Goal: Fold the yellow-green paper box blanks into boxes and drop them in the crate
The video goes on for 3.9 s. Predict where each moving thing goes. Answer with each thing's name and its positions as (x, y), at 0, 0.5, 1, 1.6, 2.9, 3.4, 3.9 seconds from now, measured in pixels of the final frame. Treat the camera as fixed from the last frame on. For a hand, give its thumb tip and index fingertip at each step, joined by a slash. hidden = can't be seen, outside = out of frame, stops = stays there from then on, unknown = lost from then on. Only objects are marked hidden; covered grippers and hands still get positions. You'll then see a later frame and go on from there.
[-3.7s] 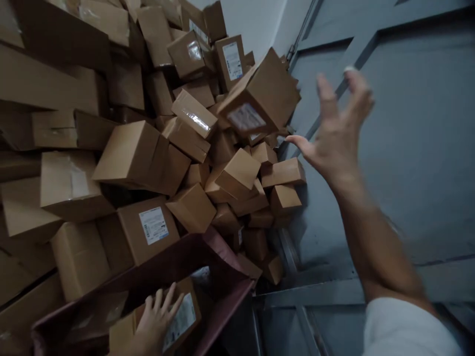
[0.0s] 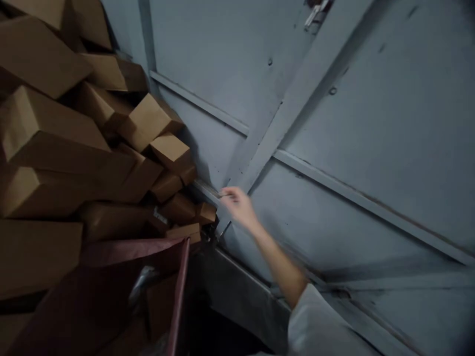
maroon fabric bin: (115, 297) (115, 297) outside outside hidden outside outside
grey metal door: (371, 198) (339, 229) (354, 265) outside hidden hidden (376, 289)
right hand: (214, 202)/(217, 200) (315, 174)/(307, 174) unknown

